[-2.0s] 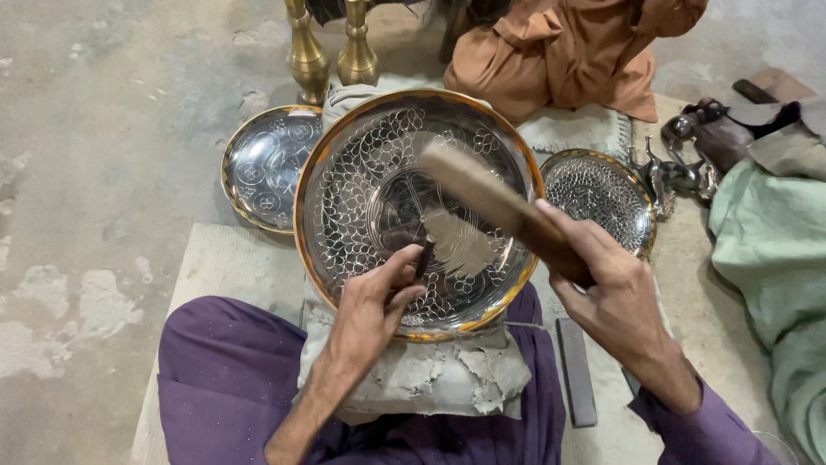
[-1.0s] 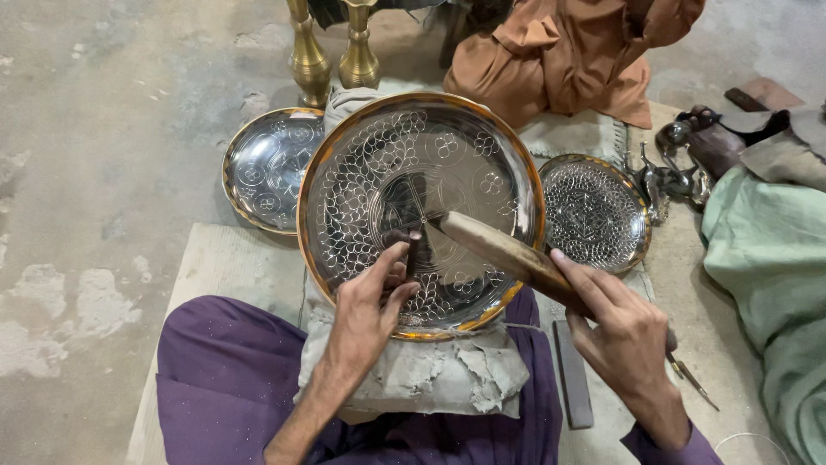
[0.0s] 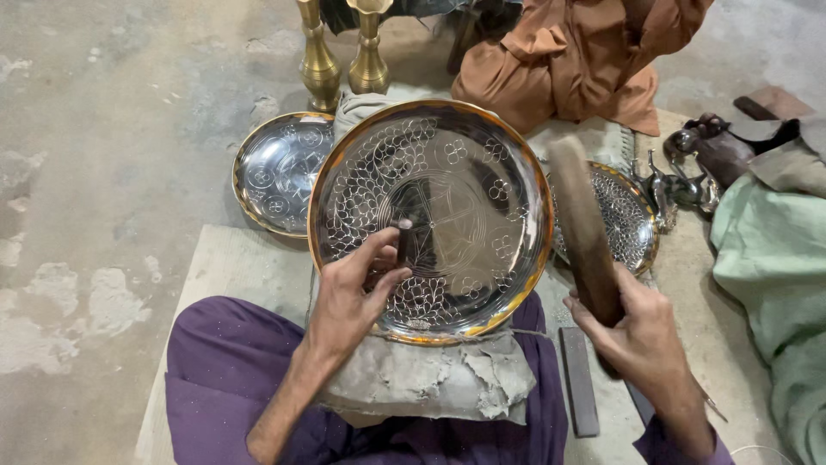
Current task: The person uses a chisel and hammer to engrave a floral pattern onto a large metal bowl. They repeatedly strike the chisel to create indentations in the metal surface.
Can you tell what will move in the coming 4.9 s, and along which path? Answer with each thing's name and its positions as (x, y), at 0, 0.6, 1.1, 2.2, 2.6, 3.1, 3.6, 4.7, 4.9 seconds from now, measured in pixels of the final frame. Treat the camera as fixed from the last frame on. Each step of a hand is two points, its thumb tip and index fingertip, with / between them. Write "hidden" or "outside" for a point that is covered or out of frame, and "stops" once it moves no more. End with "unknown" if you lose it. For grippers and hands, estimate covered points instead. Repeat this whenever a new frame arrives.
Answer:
wooden mallet stick: (587, 245) (552, 299) (528, 306) (550, 348) (556, 339) (579, 314) (552, 227) (550, 231) (506, 218)
small metal chisel: (403, 244) (453, 282) (446, 276) (452, 289) (455, 294) (419, 245) (413, 247) (392, 252) (395, 258)
left hand: (405, 273)/(402, 234) (427, 301)/(457, 267) (424, 299)/(452, 258) (431, 306)/(464, 277) (433, 310)/(467, 279) (418, 276)/(416, 232) (412, 274)/(405, 235) (409, 273)/(392, 239) (404, 277)/(390, 244)
right hand: (567, 303)/(581, 266) (558, 344)/(578, 292) (560, 355)/(557, 297) (562, 386)/(575, 346) (563, 366)/(583, 336) (576, 365)/(592, 318) (574, 280)/(580, 215) (558, 249)/(502, 206) (546, 249)/(511, 188)

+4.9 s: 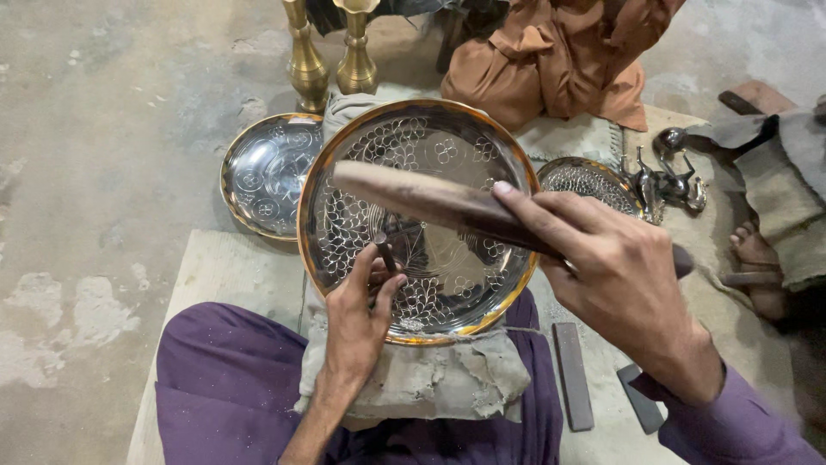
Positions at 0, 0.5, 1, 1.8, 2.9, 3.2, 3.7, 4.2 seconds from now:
wooden mallet stick: (497, 217) (479, 232) (563, 292) (582, 313) (570, 311) (592, 259) (559, 227) (543, 214)
small metal chisel: (387, 260) (357, 283) hidden hidden (446, 214) (462, 227) (471, 230) (471, 228)
left hand: (398, 278)/(382, 245) (392, 304)/(373, 291) (493, 414)/(494, 418) (500, 390)/(491, 423) (449, 247)/(443, 196) (451, 251)/(464, 215) (454, 257)/(473, 213) (457, 256)/(474, 217)
right hand: (537, 247)/(502, 187) (537, 279)/(516, 207) (533, 348)/(551, 314) (551, 361)/(574, 326) (543, 343)/(553, 324) (569, 325)/(606, 271) (588, 291)/(599, 226) (593, 270)/(580, 200)

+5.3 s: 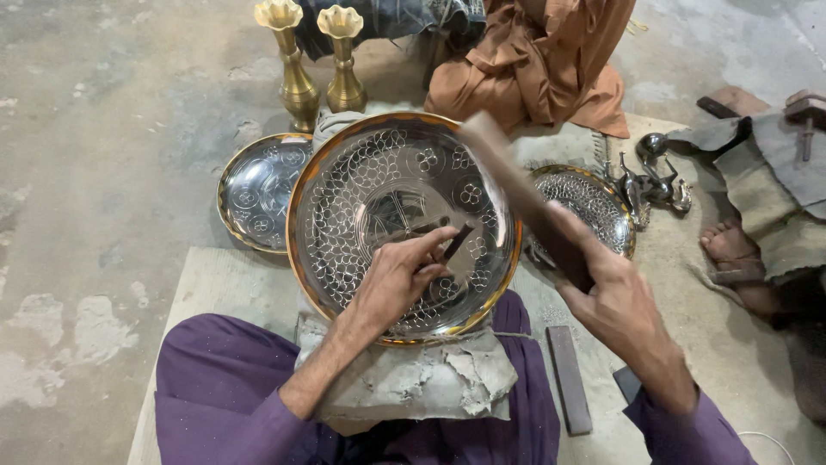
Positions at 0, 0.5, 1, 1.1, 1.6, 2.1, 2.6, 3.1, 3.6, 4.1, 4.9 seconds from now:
wooden mallet stick: (536, 209) (531, 213) (556, 245) (570, 239) (572, 249) (555, 236) (504, 179) (504, 209) (546, 242) (562, 260) (575, 331)
small metal chisel: (456, 243) (454, 247) (437, 238) (436, 235) (460, 253) (458, 252) (421, 243) (448, 245) (461, 256) (469, 261) (475, 297)
left hand: (445, 270)/(456, 229) (444, 274)/(451, 230) (435, 266)/(438, 225) (435, 265)/(438, 223) (441, 279)/(463, 238) (441, 276)/(461, 234) (428, 270)/(418, 230) (441, 274)/(447, 232) (447, 281)/(465, 239) (450, 285)/(475, 247) (443, 296)/(482, 281)
right hand: (552, 274)/(557, 201) (556, 276)/(551, 201) (570, 301)/(580, 237) (568, 316)/(603, 250) (547, 315)/(579, 268) (557, 301)/(574, 238) (537, 248)/(538, 164) (543, 271)/(549, 208) (558, 296)/(577, 271) (559, 311)/(577, 285) (533, 346)/(550, 332)

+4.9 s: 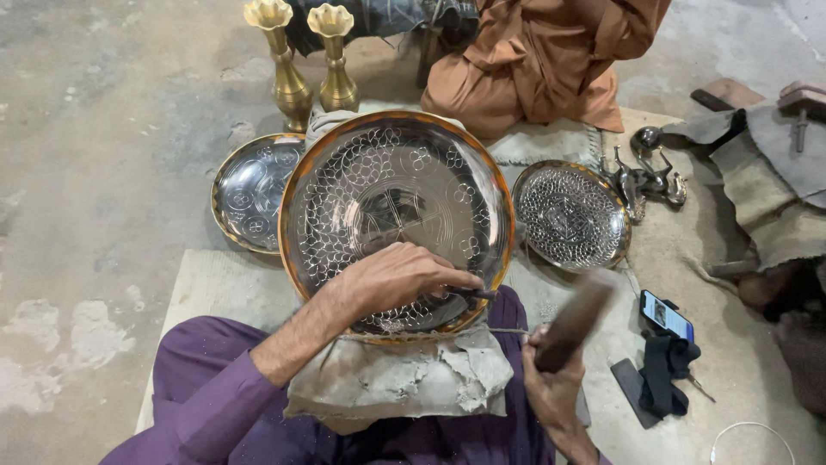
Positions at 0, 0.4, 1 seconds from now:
wooden mallet stick: (572, 325) (560, 270) (771, 384)
small metal chisel: (471, 293) (459, 263) (414, 242)
left hand: (440, 293)/(478, 277) (434, 283)/(463, 247) (410, 271)/(416, 229)
right hand: (530, 342)/(547, 327) (552, 314)/(569, 293) (772, 355)/(819, 359)

